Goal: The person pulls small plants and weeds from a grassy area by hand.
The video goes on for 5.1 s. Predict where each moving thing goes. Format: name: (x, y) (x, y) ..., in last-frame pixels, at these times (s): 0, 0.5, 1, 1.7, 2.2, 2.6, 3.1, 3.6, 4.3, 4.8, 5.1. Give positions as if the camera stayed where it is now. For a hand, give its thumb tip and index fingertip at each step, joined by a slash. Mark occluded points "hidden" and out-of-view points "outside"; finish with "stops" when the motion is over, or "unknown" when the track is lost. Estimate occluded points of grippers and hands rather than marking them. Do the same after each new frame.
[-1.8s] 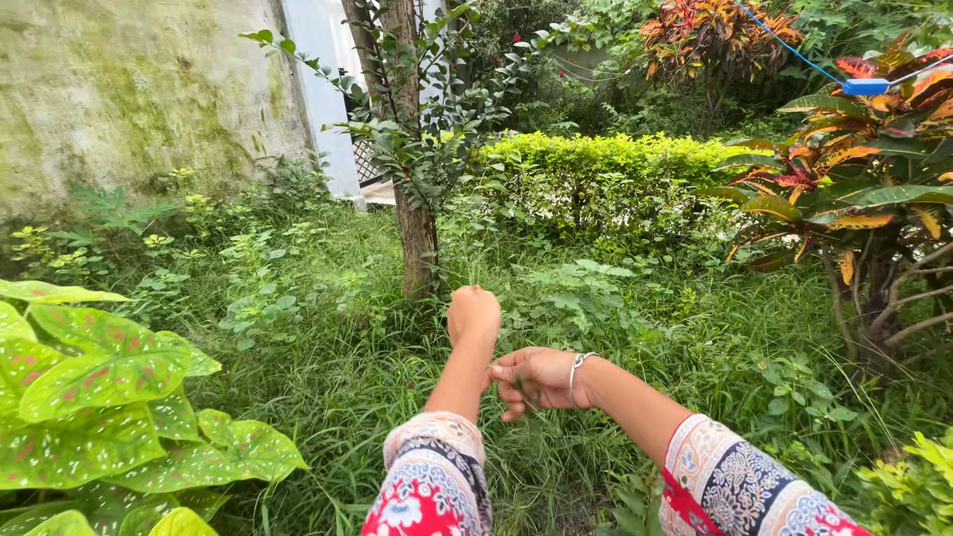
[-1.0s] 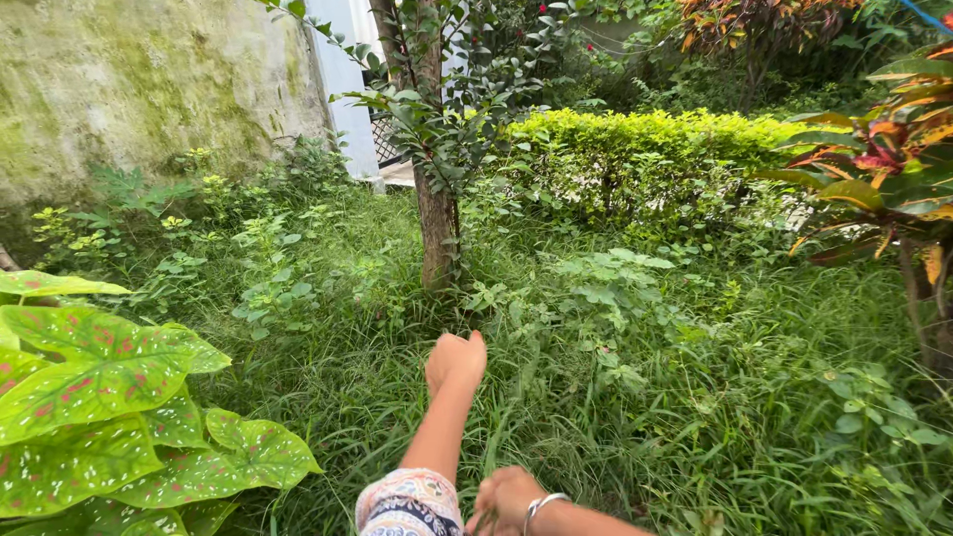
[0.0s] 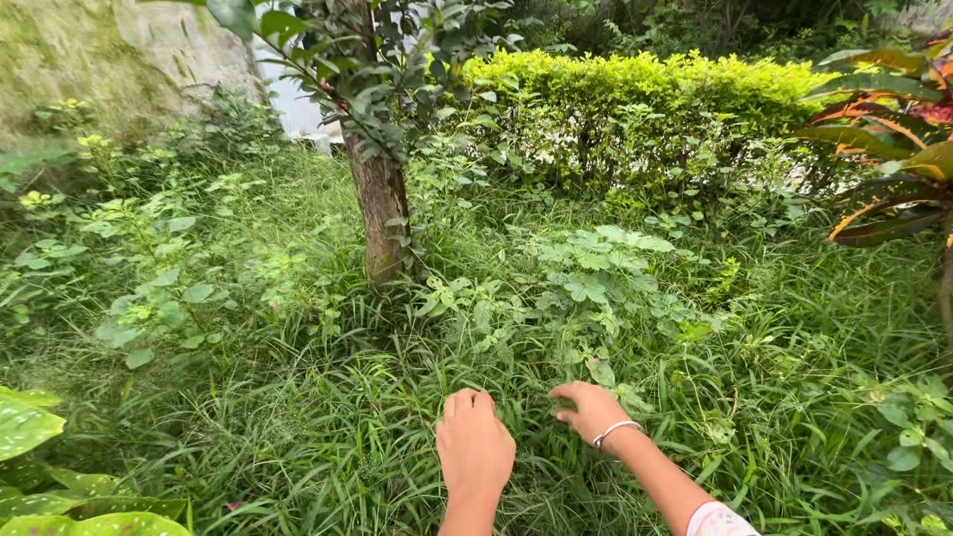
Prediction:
long-stemmed leafy weed: hidden hidden hidden hidden (611, 384) (585, 405) (630, 414) (654, 409) (741, 416) (790, 411) (768, 436)
left hand: (489, 417)/(484, 405) (480, 424)/(473, 408) (538, 381)/(552, 399) (658, 356)/(662, 342) (554, 393)/(555, 380) (528, 424)/(533, 413) (523, 413)/(528, 404) (528, 401)/(529, 395) (732, 440)/(730, 447) (765, 394)/(737, 391) (846, 396)/(814, 396)
right hand: (559, 416)/(553, 393) (609, 408)/(609, 409) (540, 406)/(534, 424) (731, 399)/(715, 403) (614, 406)/(627, 365) (597, 406)/(591, 402) (638, 401)/(641, 407) (665, 413)/(662, 422) (748, 425)/(742, 432) (815, 427)/(803, 436) (847, 511)/(831, 518)

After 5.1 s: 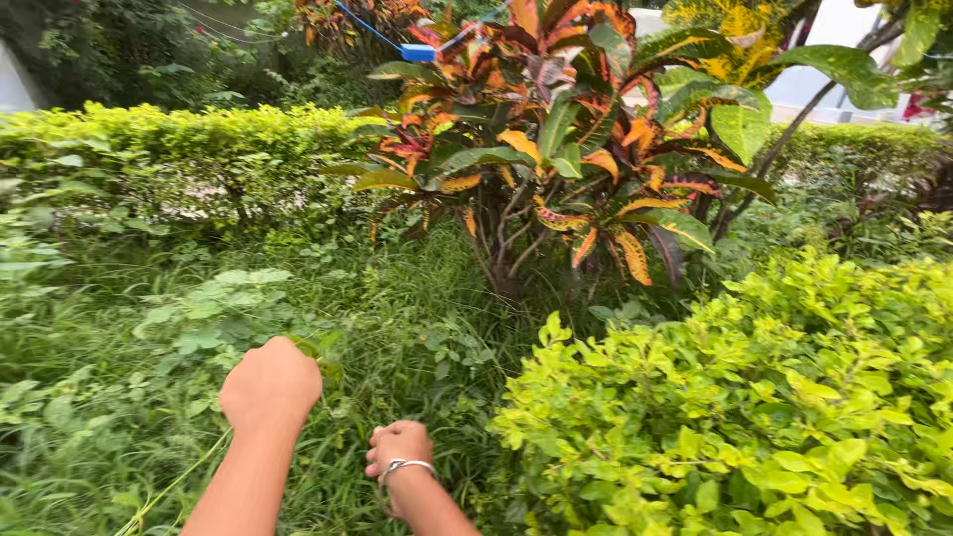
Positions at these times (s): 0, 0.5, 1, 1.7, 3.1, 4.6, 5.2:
long-stemmed leafy weed: (246, 420) outside hidden hidden hidden hidden hidden
left hand: (293, 366)/(287, 373) outside outside outside outside outside outside
right hand: (380, 433)/(373, 444) outside outside (326, 451)/(325, 457) outside (423, 509)/(430, 511) (193, 455)/(175, 474)

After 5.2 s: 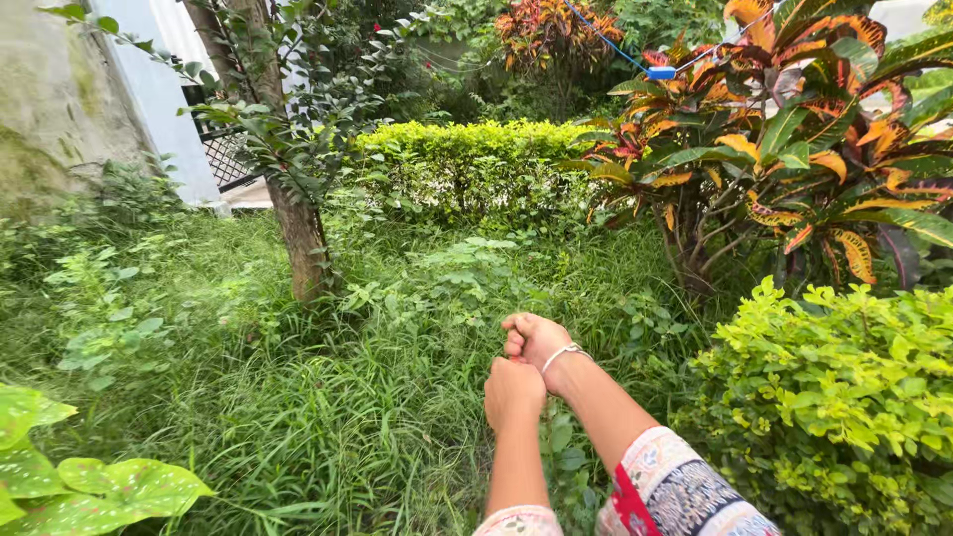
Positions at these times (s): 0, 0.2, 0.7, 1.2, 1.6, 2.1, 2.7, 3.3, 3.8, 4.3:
small tuft of grass: (509, 351) (481, 360) (493, 335) (526, 352) (645, 361) (576, 401) (562, 398) (542, 380) (460, 364) (389, 377)
left hand: (519, 363)/(515, 372) (497, 384)/(497, 400) (485, 336)/(505, 343) (528, 375)/(532, 367) (640, 372)/(650, 369) (575, 416)/(576, 409) (561, 410)/(561, 403) (538, 388)/(545, 387) (463, 373)/(465, 375) (379, 381)/(384, 394)
right hand: (518, 319)/(509, 326) (483, 338)/(475, 343) (555, 359)/(549, 359) (621, 421)/(620, 415) (615, 460)/(613, 447) (624, 468)/(624, 465) (605, 464)/(606, 439) (602, 443)/(600, 441) (520, 358)/(516, 368) (396, 413)/(374, 386)

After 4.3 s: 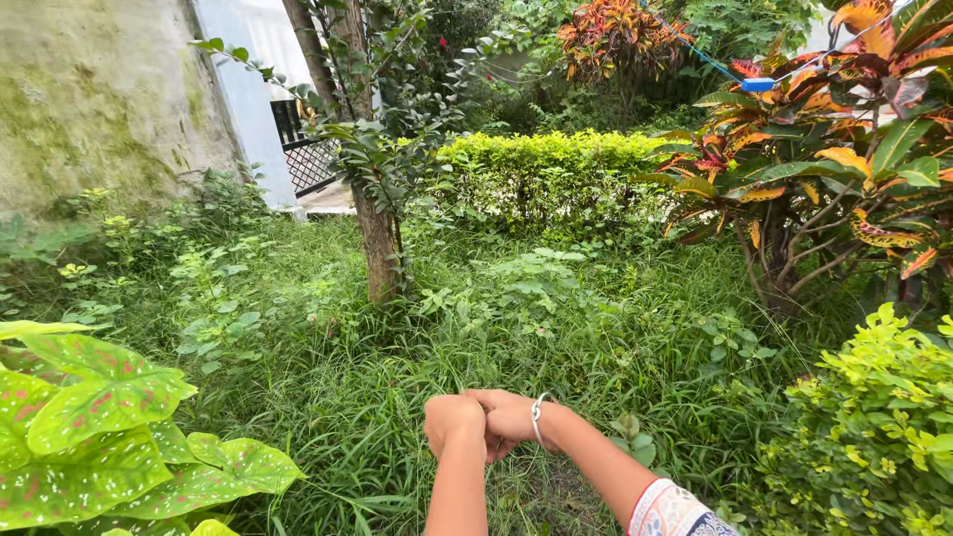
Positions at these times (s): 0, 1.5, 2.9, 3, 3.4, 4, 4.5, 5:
left hand: (461, 396)/(465, 410) (802, 456)/(772, 422) (624, 409)/(625, 391) (615, 405)/(614, 391) (599, 408)/(596, 394) (567, 438)/(559, 429) (575, 418)/(572, 402) (603, 386)/(607, 404)
right hand: (479, 430)/(455, 401) (774, 464)/(772, 443) (755, 458)/(744, 457) (740, 454)/(732, 450) (719, 479)/(698, 450) (691, 459)/(696, 465) (660, 401)/(654, 410) (621, 392)/(611, 401)

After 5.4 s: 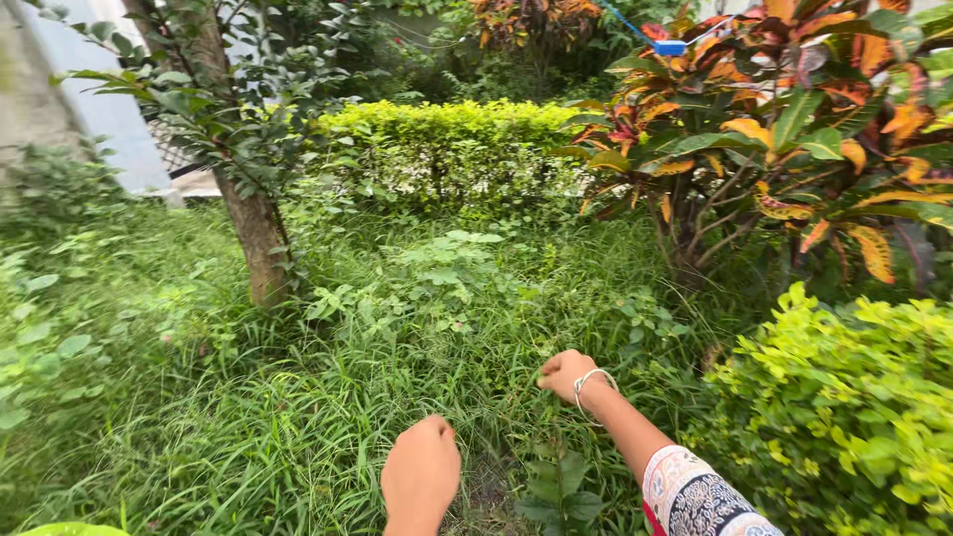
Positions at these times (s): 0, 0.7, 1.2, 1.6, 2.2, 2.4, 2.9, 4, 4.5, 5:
bunch of wispy grass stems: (445, 424) hidden hidden (409, 368) (468, 368) (486, 387) (492, 408) (540, 360) (568, 357) (576, 352)
left hand: (444, 433)/(446, 437) (464, 438)/(459, 439) (486, 425)/(481, 418) (415, 395)/(399, 380) (465, 368)/(471, 371) (467, 381)/(478, 381) (476, 408)/(488, 413) (548, 375)/(542, 370) (571, 366)/(575, 366) (579, 365)/(580, 364)
right hand: (536, 393)/(539, 380) (548, 387)/(542, 388) (523, 386)/(527, 381) (420, 362)/(414, 375) (506, 328)/(499, 325) (550, 416)/(546, 404) (552, 394)/(543, 393) (614, 380)/(608, 389) (625, 343)/(616, 349) (581, 353)/(582, 354)

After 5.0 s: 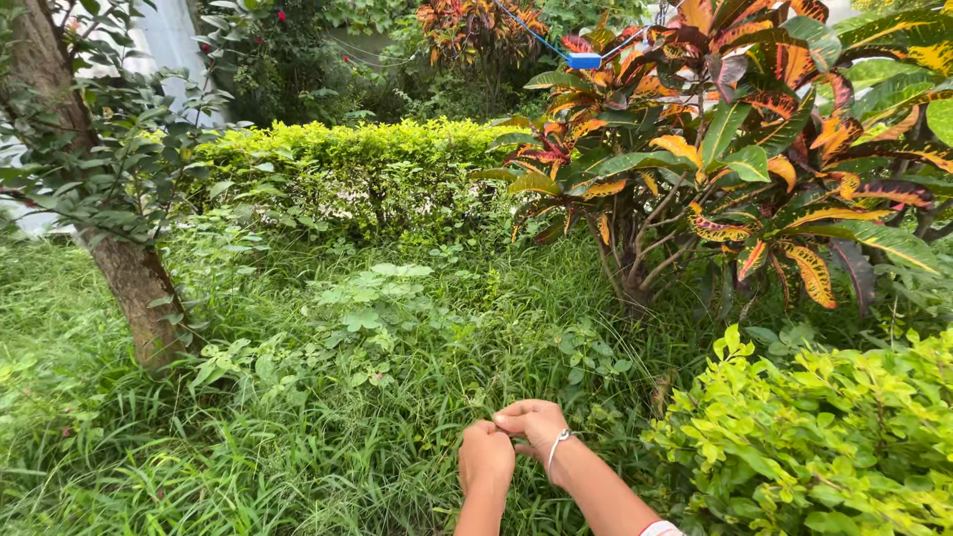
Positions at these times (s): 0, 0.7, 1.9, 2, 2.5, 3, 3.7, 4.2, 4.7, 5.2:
bunch of wispy grass stems: (494, 417) (470, 429) (447, 425) (457, 422) (478, 405) (460, 398) (444, 417) (463, 393) (474, 372) (475, 351)
left hand: (496, 433)/(500, 431) (468, 447)/(472, 449) (441, 438)/(455, 446) (452, 430)/(463, 443) (475, 415)/(487, 426) (453, 406)/(463, 410) (438, 428)/(453, 437) (457, 402)/(472, 413) (464, 369)/(472, 382) (450, 356)/(466, 378)
right hand: (501, 417)/(502, 418) (546, 427)/(544, 428) (532, 447)/(546, 444) (507, 434)/(522, 443) (519, 438)/(524, 454) (585, 423)/(585, 426) (543, 409)/(545, 423) (550, 406)/(551, 411) (488, 385)/(488, 396) (511, 335)/(515, 346)

